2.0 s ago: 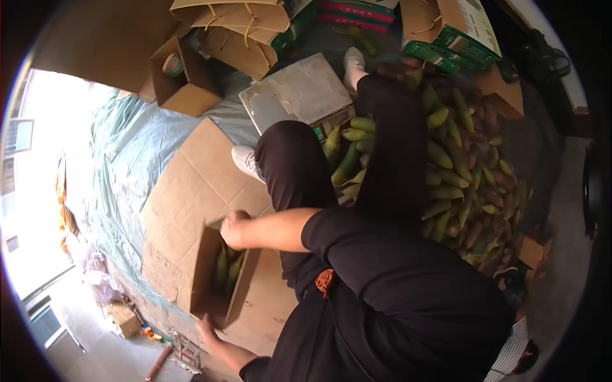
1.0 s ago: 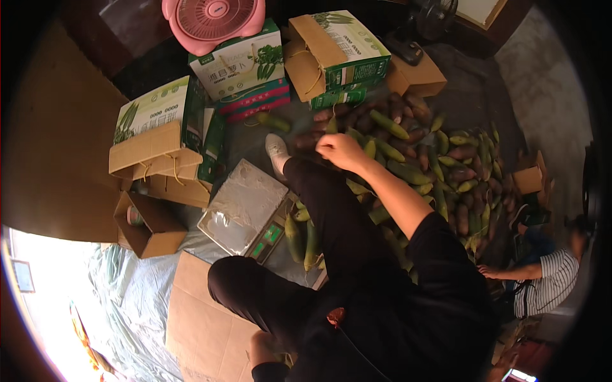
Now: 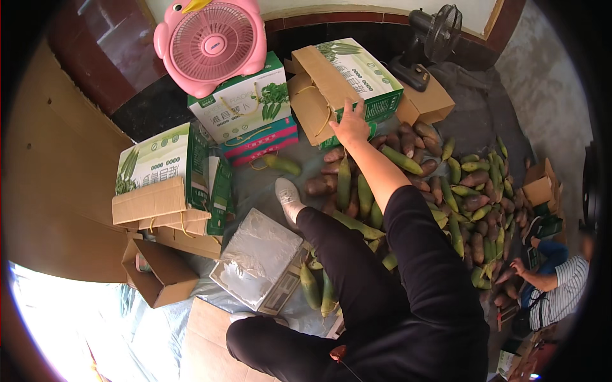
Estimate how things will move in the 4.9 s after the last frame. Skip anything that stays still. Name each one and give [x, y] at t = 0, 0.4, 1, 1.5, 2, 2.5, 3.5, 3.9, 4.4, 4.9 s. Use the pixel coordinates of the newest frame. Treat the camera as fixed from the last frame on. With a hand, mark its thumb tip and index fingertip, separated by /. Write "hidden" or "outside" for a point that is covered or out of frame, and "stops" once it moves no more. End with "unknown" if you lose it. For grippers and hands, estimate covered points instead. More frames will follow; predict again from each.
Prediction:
green and white carton with yellow handles: [344, 88] [343, 89] [367, 109] [322, 131] [155, 270] [154, 256] [239, 259] [238, 258] [235, 263] [240, 258]
long green radish: [357, 225] [357, 225] [357, 225] [357, 225] [357, 225] [357, 225] [357, 225] [349, 222] [371, 229] [399, 225]
left hand: [276, 373]/[269, 368] [259, 372]/[256, 371] [206, 332]/[203, 324] [294, 354]/[282, 335] [261, 294]/[238, 278] [196, 329]/[188, 313] [244, 308]/[240, 291] [248, 312]/[241, 295] [246, 308]/[246, 305] [247, 305]/[250, 298]
right hand: [333, 124]/[350, 99] [331, 116]/[342, 93] [444, 130]/[436, 110] [438, 178]/[431, 146] [308, 300]/[290, 285] [357, 225]/[350, 214] [381, 241]/[381, 238] [368, 234]/[369, 222] [373, 239]/[375, 226] [416, 224]/[411, 223]

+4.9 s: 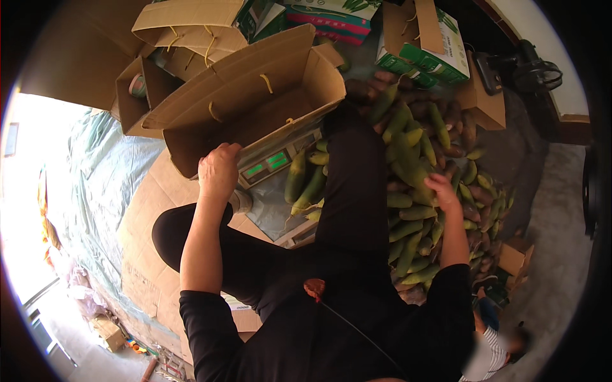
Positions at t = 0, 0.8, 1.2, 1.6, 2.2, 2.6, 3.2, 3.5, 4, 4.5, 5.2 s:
long green radish: [411, 170] [227, 142] hidden hidden hidden hidden hidden hidden hidden hidden hidden
green radish: [411, 138] [411, 138] [411, 138] [399, 146] [400, 148] [411, 111] [235, 106] hidden hidden hidden hidden
left hand: [232, 157]/[239, 151] [229, 162]/[230, 153] [226, 164]/[227, 154] [228, 162]/[230, 153] [232, 163]/[236, 157] [230, 162]/[236, 158] [229, 162]/[232, 152] [226, 162]/[228, 152] [227, 161]/[230, 152] [222, 163]/[226, 155] [232, 164]/[236, 157]
right hand: [427, 179]/[422, 176] [240, 141]/[237, 130] [264, 94]/[256, 83] [410, 134]/[418, 135] [402, 139]/[413, 139] [417, 114]/[430, 105] [240, 116]/[233, 99] [251, 128]/[250, 113] [415, 143]/[418, 139] [421, 171]/[426, 158] [430, 183]/[438, 170]

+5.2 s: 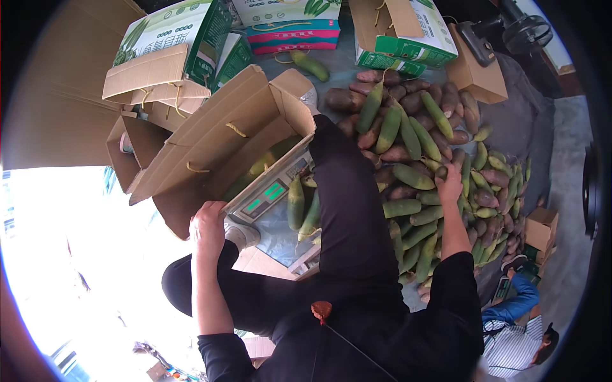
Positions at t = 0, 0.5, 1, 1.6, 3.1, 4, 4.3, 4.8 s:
green radish: [435, 169] [434, 110] [232, 135] [267, 131] [267, 131] hidden hidden hidden
green radish: [402, 207] [402, 207] [402, 207] [402, 207] [406, 138] [203, 185] hidden hidden
right hand: [438, 182]/[446, 167] [462, 135]/[484, 112] [239, 150]/[259, 116] [357, 130]/[365, 114] [397, 159]/[415, 137] [214, 176]/[208, 169] [208, 179]/[201, 165] [403, 151]/[405, 142]

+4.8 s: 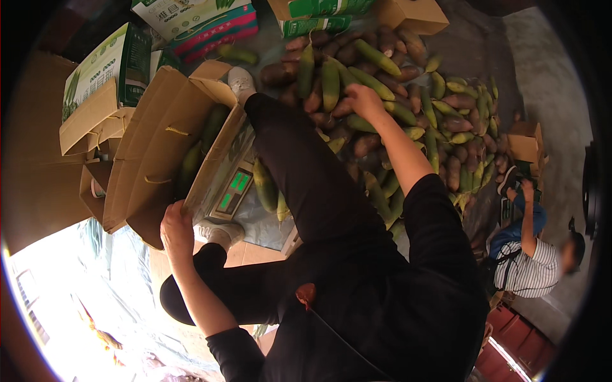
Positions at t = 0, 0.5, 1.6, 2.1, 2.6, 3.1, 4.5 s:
green radish: [361, 123] [364, 124] [276, 44] [158, 178] [186, 180] hidden hidden
right hand: [350, 99]/[350, 91] [372, 133]/[368, 112] [284, 73]/[288, 13] [174, 185]/[152, 163] [268, 77]/[263, 64] [337, 113]/[337, 112] [356, 120]/[370, 108]

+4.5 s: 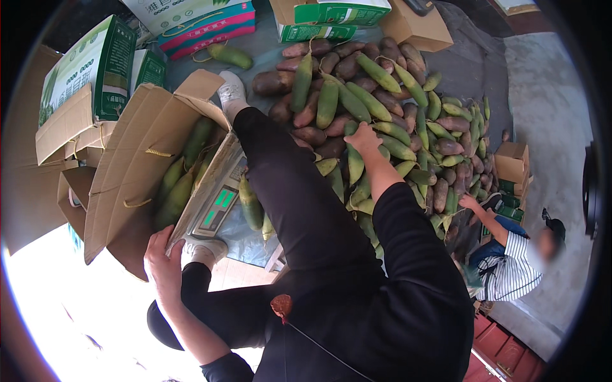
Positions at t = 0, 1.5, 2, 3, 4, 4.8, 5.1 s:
green and white carton with yellow handles: [161, 177] [159, 191] [158, 187] [159, 189] [158, 187] stops
green radish: [355, 156] [339, 167] stops
long green radish: hidden [186, 104] [184, 169] [184, 169] [184, 169] hidden hidden
green radish: hidden hidden hidden [369, 199] [371, 100] [166, 182] [166, 182]
right hand: [347, 139]/[362, 127] [203, 101]/[201, 59] [342, 107]/[341, 97] [358, 204]/[357, 193] [425, 102]/[409, 98] [292, 101]/[284, 94] [319, 105]/[313, 100]

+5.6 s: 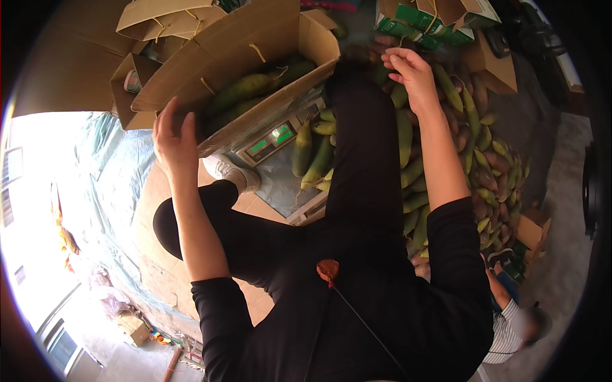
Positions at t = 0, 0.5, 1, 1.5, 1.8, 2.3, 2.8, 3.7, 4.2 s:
green and white carton with yellow handles: [247, 81] [239, 82] [233, 81] [162, 127] [156, 215] [234, 301] [225, 300] stops
left hand: [191, 117]/[179, 101] [159, 130]/[145, 131] [177, 137]/[175, 141] [145, 195]/[149, 195] [166, 269]/[168, 268] [238, 327]/[239, 325] [168, 294]/[161, 290] [241, 219]/[238, 213] [229, 247]/[226, 242]
right hand: [392, 56]/[386, 51] [325, 44]/[341, 46] [319, 43]/[329, 41] [208, 54]/[217, 47] [162, 160]/[165, 150] [205, 270]/[203, 262] [227, 91]/[235, 90] [396, 84]/[395, 86] [415, 86]/[416, 85]

